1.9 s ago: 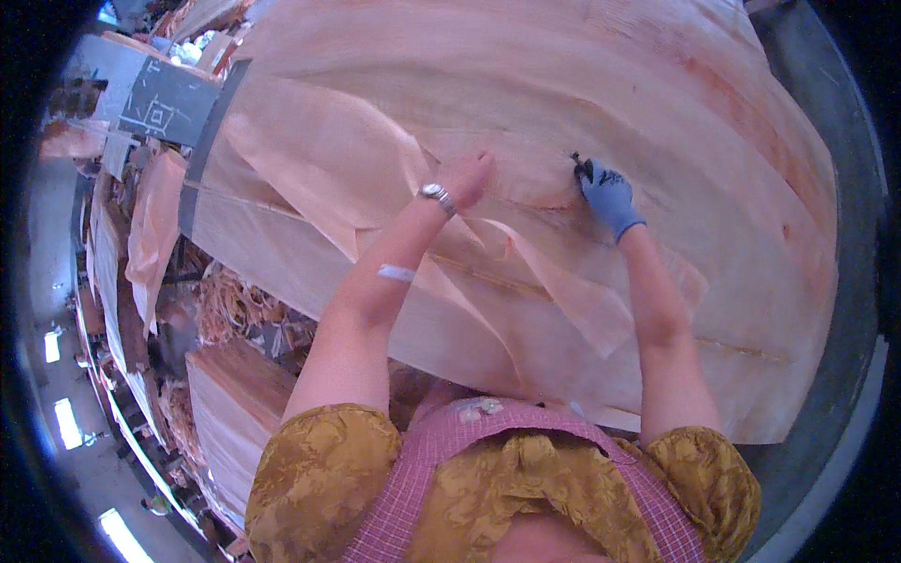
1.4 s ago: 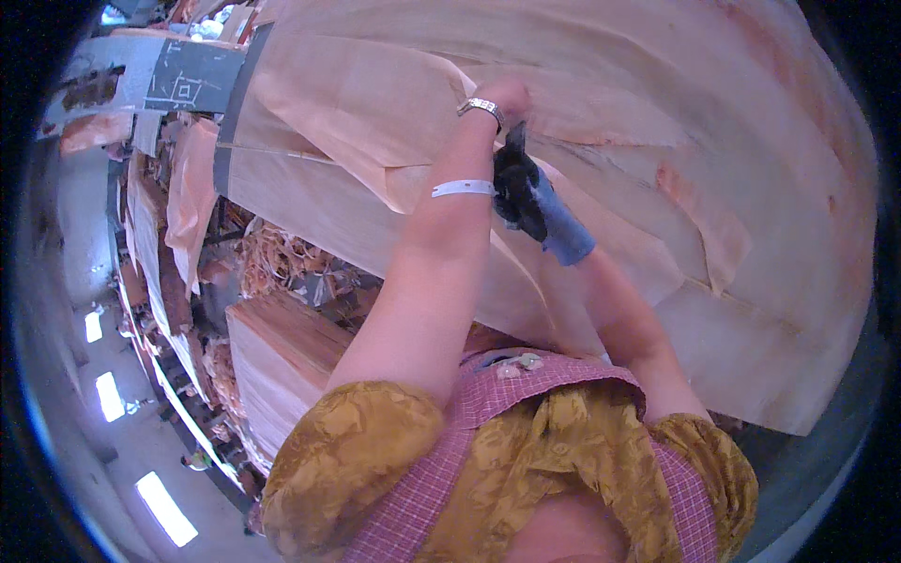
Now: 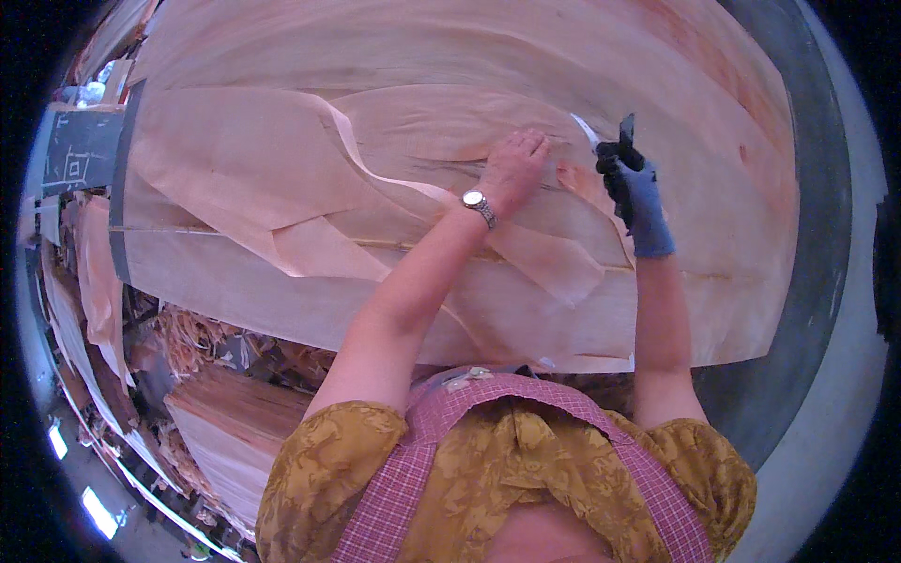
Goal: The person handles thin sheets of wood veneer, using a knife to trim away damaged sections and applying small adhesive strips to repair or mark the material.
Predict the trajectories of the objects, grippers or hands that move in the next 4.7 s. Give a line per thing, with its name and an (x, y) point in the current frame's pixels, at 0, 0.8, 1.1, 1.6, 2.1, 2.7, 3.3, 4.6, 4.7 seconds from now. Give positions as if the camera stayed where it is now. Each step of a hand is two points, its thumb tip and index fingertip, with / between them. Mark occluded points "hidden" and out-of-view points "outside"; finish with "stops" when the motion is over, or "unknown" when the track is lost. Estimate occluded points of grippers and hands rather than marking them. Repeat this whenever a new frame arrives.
small trimming knife: (625, 138) (610, 133) (498, 77) (471, 87) (438, 125) (430, 126) (476, 60) (486, 107) (484, 107)
narrow pointed veneer scrap: hidden hidden hidden hidden (379, 111) (364, 121) (371, 73) (95, 294) (95, 294)
small white adhesive strip: (583, 129) (592, 144) (583, 144) (567, 145) stops
small white adhesive strip: hidden hidden (458, 86) (452, 98) (429, 85) stops
small white adhesive strip: hidden hidden hidden hidden hidden hidden (460, 77) (459, 124) (456, 124)
left hand: (536, 161)/(549, 142) (549, 168)/(559, 145) (445, 126)/(441, 100) (449, 114)/(448, 90) (385, 136)/(381, 117) (368, 157)/(361, 150) (414, 90)/(399, 87) (289, 193)/(272, 173) (321, 189)/(305, 164)
right hand: (604, 156)/(597, 154) (599, 148)/(602, 150) (487, 100)/(484, 102) (474, 100)/(484, 99) (438, 146)/(443, 121) (432, 152)/(438, 125) (460, 95)/(462, 82) (467, 128)/(466, 131) (465, 129)/(464, 133)

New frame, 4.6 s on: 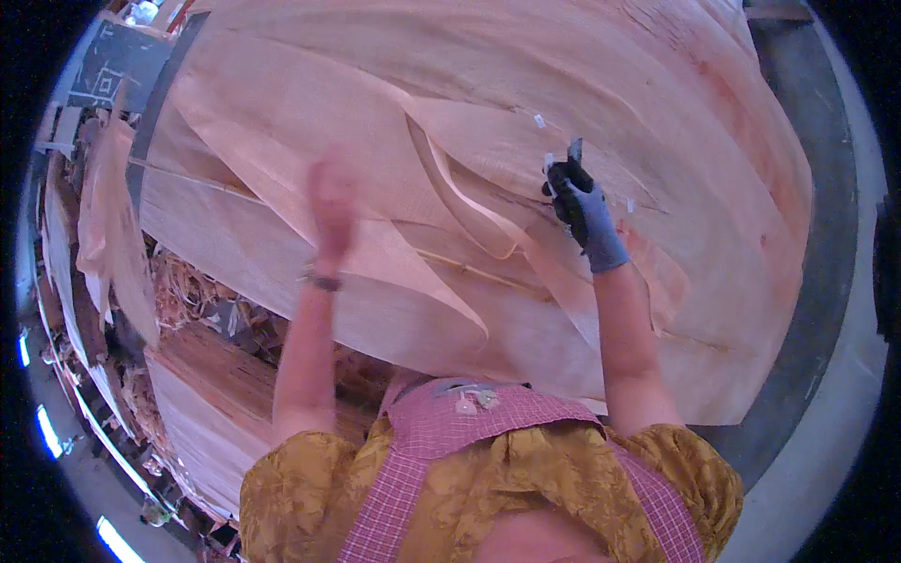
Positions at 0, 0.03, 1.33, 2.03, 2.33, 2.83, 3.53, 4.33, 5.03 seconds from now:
small trimming knife: (574, 155) (573, 155) (510, 223) (303, 193) (319, 352) hidden hidden (162, 218) (164, 166)
long bamboo stick: (465, 267) (465, 267) (465, 267) (465, 267) (465, 267) (465, 267) (465, 267) (465, 267) (197, 159)
large patched veneer sheet: (563, 113) (563, 113) (563, 113) (563, 113) (563, 113) (563, 113) (563, 113) (563, 113) (240, 56)
long veneer offcut: (345, 141) (345, 141) (351, 171) (244, 144) (220, 227) (236, 304) (260, 328) (185, 282) (185, 282)
small white adhesive strip: (548, 163) (546, 163) (501, 187) hidden hidden hidden hidden hidden hidden
left hand: (358, 180)/(343, 154) (395, 186)/(383, 155) (357, 196)/(351, 124) (219, 167)/(219, 142) (176, 227)/(182, 223) (189, 338)/(197, 327) (172, 252)/(178, 226) (128, 149)/(132, 144) outside
right hand: (554, 169)/(548, 170) (552, 170)/(547, 172) (491, 239)/(521, 210) (309, 210)/(312, 188) (323, 361)/(322, 348) (230, 338)/(242, 326) (231, 344)/(242, 359) (159, 211)/(167, 218) (161, 160)/(165, 168)

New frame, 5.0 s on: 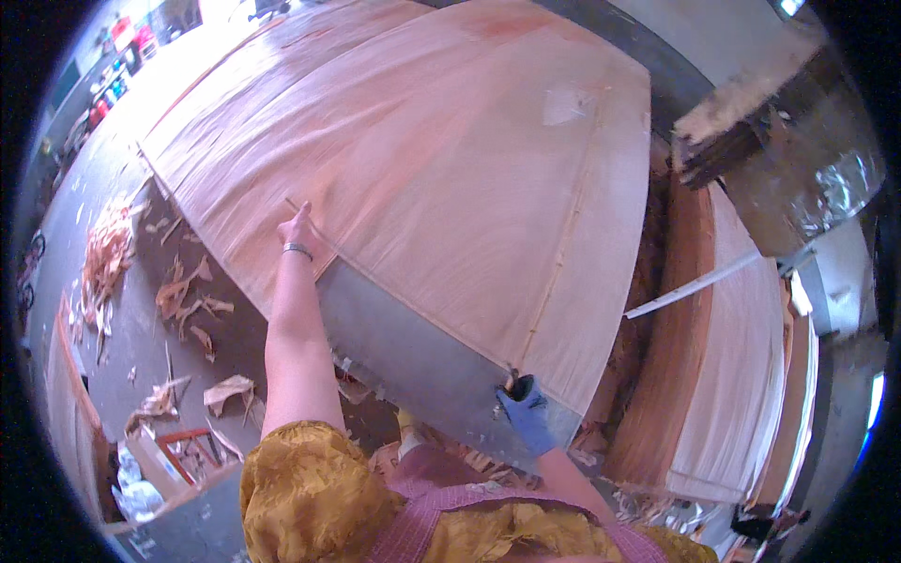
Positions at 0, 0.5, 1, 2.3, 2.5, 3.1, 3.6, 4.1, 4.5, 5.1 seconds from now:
small trimming knife: (512, 383) (527, 410) (564, 394) (727, 435) (747, 462) (767, 471) (764, 474) (746, 477) (732, 491) (726, 494)
long bamboo stick: (563, 246) (578, 252) (548, 370) (749, 342) (778, 378) (798, 406) (793, 411) (776, 421) (771, 426) (772, 416)
large patched veneer sheet: (486, 183) (566, 197) (618, 219) (737, 336) (753, 355) (776, 382) (775, 389) (763, 390) (750, 385) (749, 383)
left hand: (306, 204)/(302, 215) (523, 214)/(515, 210) (637, 337)/(635, 332) (630, 422)/(615, 438) (603, 418)/(605, 420) (683, 405)/(680, 402) (703, 429)/(699, 425) (683, 448)/(679, 442) (657, 464)/(654, 459) (668, 452)/(665, 447)
right hand: (502, 391)/(512, 386) (527, 411)/(531, 405) (558, 401)/(574, 388) (723, 433)/(722, 437) (742, 462)/(746, 462) (764, 469)/(762, 472) (760, 474)/(759, 473) (743, 479)/(742, 475) (732, 488)/(731, 485) (725, 490)/(726, 487)

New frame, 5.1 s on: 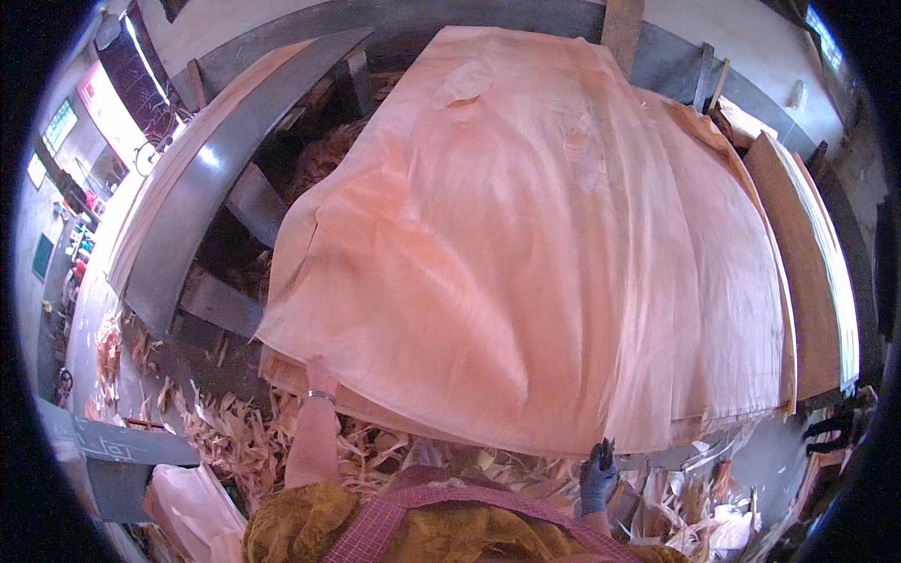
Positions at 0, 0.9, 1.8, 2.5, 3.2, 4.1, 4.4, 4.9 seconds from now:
small trimming knife: (608, 449) (638, 405) (664, 389) (659, 401) (639, 411) (651, 437) (662, 429) (739, 419)
long bamboo stick: (626, 260) (632, 252) (652, 236) (656, 242) (632, 258) (659, 305) (668, 298) (728, 289)
large patched veneer sheet: (486, 225) (496, 212) (493, 209) (492, 220) (478, 273) (481, 284) (506, 224) (515, 213)
left hand: (331, 362)/(328, 356) (319, 341)/(321, 336) (347, 346)/(353, 341) (363, 354)/(364, 348) (345, 365)/(347, 374) (354, 371)/(339, 365) (418, 386)/(397, 359) (410, 389)/(387, 359)
right hand: (599, 443)/(606, 434) (630, 404)/(626, 409) (655, 392)/(653, 387) (652, 399)/(662, 390) (636, 414)/(648, 401) (633, 430)/(649, 418) (652, 427)/(657, 429) (734, 417)/(742, 413)

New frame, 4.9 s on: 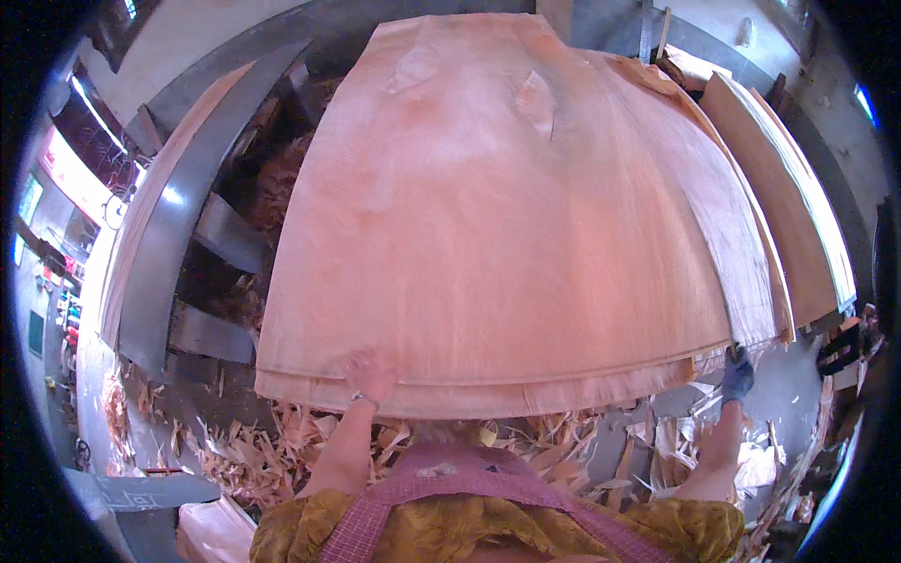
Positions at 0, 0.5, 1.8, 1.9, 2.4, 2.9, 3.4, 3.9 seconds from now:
small trimming knife: (735, 355) (718, 263) (525, 301) (487, 334) (240, 356) (158, 343) (134, 354) (126, 330)
long bamboo stick: (697, 225) (683, 161) (439, 143) (395, 163) (169, 251) (132, 280) (110, 328) (105, 304)
large patched veneer sheet: (472, 190) (470, 189) (423, 161) stops
left hand: (396, 371)/(370, 346) (407, 367)/(377, 343) (395, 377)/(379, 355) (370, 400)/(361, 378) (224, 444)/(225, 438) (157, 401)/(159, 399) (115, 354)/(118, 360) (108, 343)/(110, 347)
right hand: (729, 352)/(737, 348) (714, 261)/(722, 270) (515, 304)/(518, 317) (469, 336)/(472, 348) (234, 356)/(239, 364) (152, 331)/(157, 336) (133, 358)/(135, 351) (126, 332)/(128, 318)

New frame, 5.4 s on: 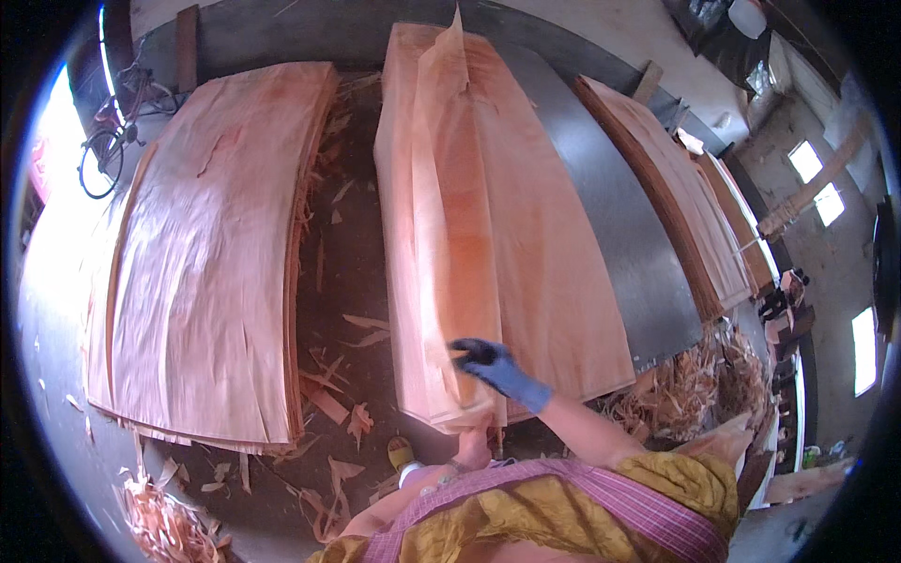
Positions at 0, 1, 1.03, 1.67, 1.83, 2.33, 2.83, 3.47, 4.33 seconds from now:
small trimming knife: (465, 350) (695, 369) (695, 371) (677, 319) (680, 333) (683, 329) (696, 372) (659, 348) (679, 385)
long bamboo stick: (493, 281) (678, 283) (678, 284) (678, 281) (678, 280) (677, 279) (686, 335) hidden hidden
large veneer sheet with hole: (458, 225) (560, 260) (566, 261) (557, 207) (571, 215) (603, 223) (599, 229) (624, 246) (684, 258)
left hand: (489, 414)/(490, 415) (465, 487)/(471, 475) (466, 489)/(473, 478) (524, 344)/(525, 353) (547, 346)/(549, 356) (583, 344)/(585, 350) (588, 345)/(588, 352) (587, 351)/(589, 355) (681, 288)/(678, 274)
right hand: (463, 362)/(463, 343) (687, 367)/(682, 363) (688, 371)/(683, 367) (676, 306)/(671, 306) (680, 328)/(679, 326) (682, 325)/(679, 332) (693, 368)/(691, 373) (656, 349)/(651, 351) (680, 385)/(678, 386)

